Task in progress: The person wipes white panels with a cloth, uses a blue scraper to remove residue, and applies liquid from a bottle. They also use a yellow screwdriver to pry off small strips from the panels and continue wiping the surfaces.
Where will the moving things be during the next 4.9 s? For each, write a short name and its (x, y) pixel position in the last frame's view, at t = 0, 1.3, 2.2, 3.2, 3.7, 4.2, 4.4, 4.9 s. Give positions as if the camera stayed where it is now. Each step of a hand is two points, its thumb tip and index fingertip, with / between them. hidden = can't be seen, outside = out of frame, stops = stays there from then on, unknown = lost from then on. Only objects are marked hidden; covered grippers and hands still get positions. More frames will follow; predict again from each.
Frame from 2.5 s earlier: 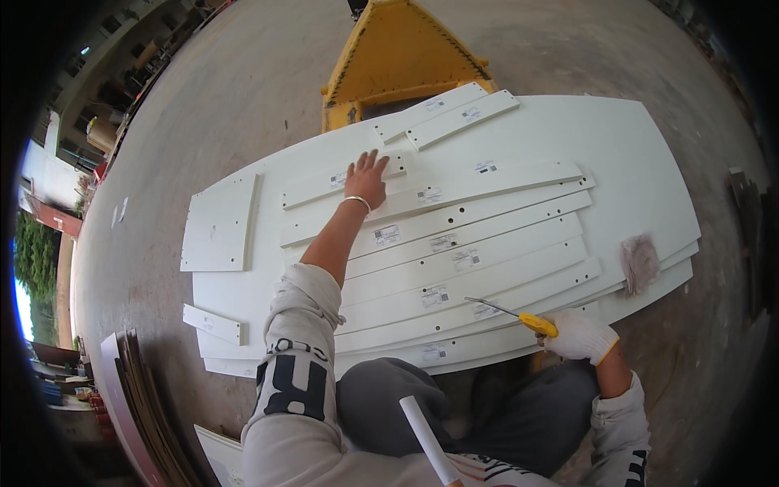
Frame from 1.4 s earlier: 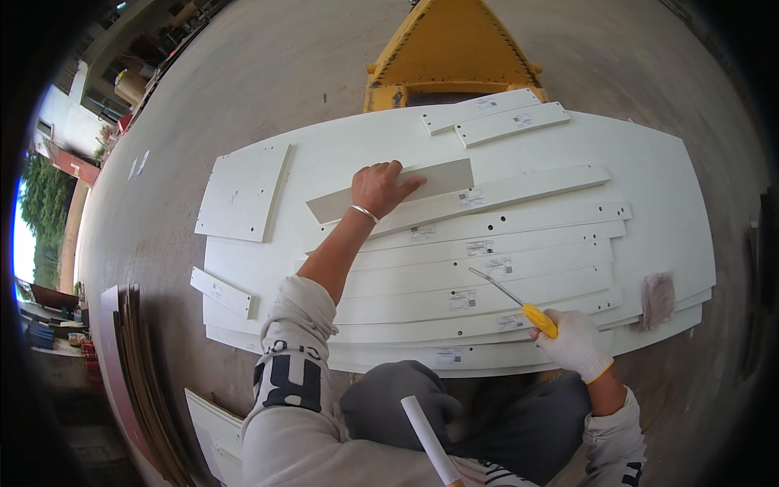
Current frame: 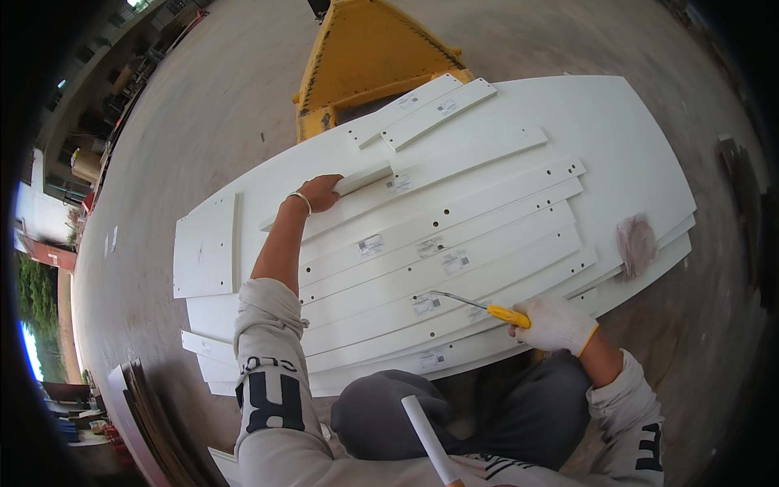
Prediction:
yellow-handled tool with metal nozzle: (502, 314) (494, 317) (504, 312) (592, 276) (630, 265) (636, 297) (607, 316) (600, 325)
short white panel strip: (331, 194) (335, 209) stops
short white panel strip: (441, 112) (431, 112) (478, 138) (495, 125) (482, 129) (480, 150) stops
short white panel strip: (404, 106) (404, 106) (404, 106) (404, 106) (404, 106) (404, 103) (406, 110) (417, 118)
left hand: (338, 196)/(341, 177) (374, 163)/(365, 160) (451, 165)/(446, 140) (475, 152)/(458, 128) (457, 152)/(455, 133) (393, 137)/(379, 110) (388, 138)/(377, 119) (394, 129)/(395, 120)
right hand: (512, 333)/(519, 322) (510, 332)/(519, 324) (522, 327)/(529, 322) (592, 291)/(600, 294) (622, 283)/(628, 288) (629, 314)/(633, 318) (613, 332)/(617, 332) (605, 346)/(606, 342)

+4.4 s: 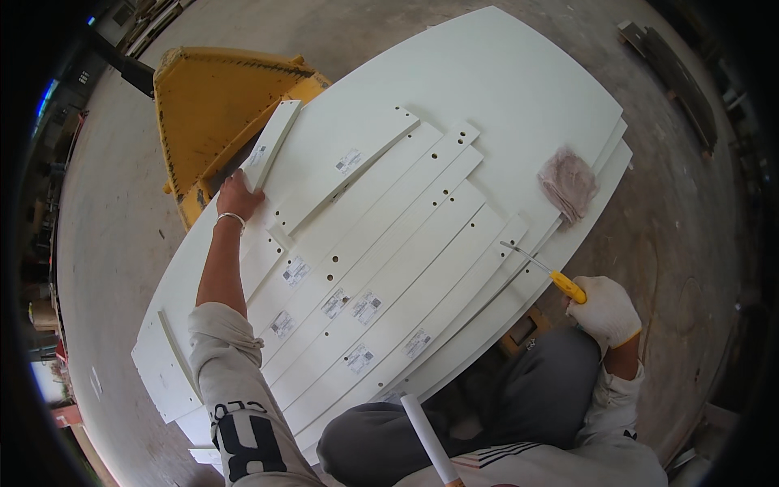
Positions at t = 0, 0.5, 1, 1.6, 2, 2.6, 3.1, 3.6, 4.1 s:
yellow-handled tool with metal nozzle: (564, 284) (558, 296) (550, 298) (533, 281) (492, 289) (503, 289) (600, 235) (576, 233) (551, 271)
short white panel strip: (264, 151) (277, 156) (299, 144) (313, 155) (315, 151) stops
left hand: (259, 190)/(242, 174) (258, 180)/(258, 167) (269, 162)/(266, 155) (317, 174)/(303, 150) (319, 170)/(310, 147) (320, 193)/(304, 169) (408, 342)/(408, 298) (397, 355)/(407, 312) (331, 394)/(331, 360)
right hand: (576, 301)/(581, 296) (571, 317)/(572, 311) (563, 319)/(562, 312) (539, 295)/(549, 289) (505, 304)/(515, 289) (522, 305)/(531, 297) (603, 261)/(604, 265) (586, 258)/(588, 259) (566, 299)/(572, 292)

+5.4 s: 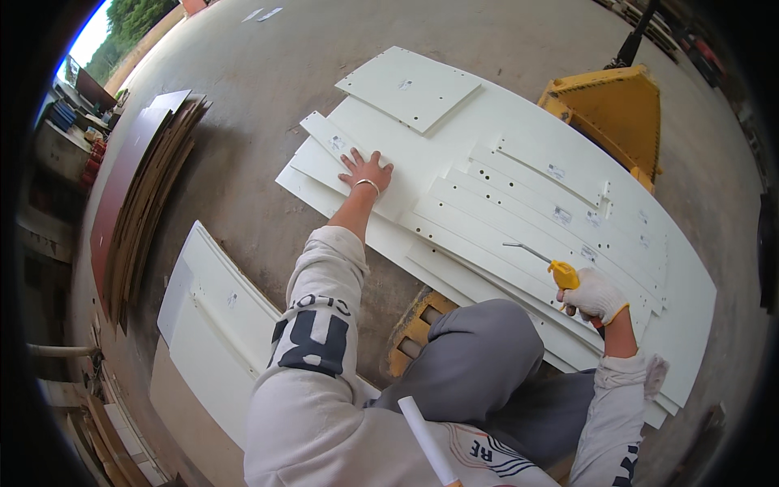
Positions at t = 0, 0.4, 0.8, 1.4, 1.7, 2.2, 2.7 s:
yellow-handled tool with metal nozzle: (561, 272) (531, 270) (531, 267) (530, 271) (544, 244) (524, 271) (564, 265)
small white panel strip: (333, 141) (332, 157) (369, 192) (357, 204) (370, 209) (364, 178) (510, 151)
left hand: (390, 166)/(375, 152) (353, 196)/(325, 185) (335, 227)/(368, 207) (358, 237)/(364, 233) (365, 243)/(372, 233) (364, 205)/(357, 189) (472, 191)/(461, 156)
right hand: (563, 296)/(570, 299) (539, 294)/(546, 299) (540, 291)/(545, 295) (543, 296)/(546, 300) (549, 274)/(552, 278) (534, 292)/(541, 291) (566, 291)/(568, 297)

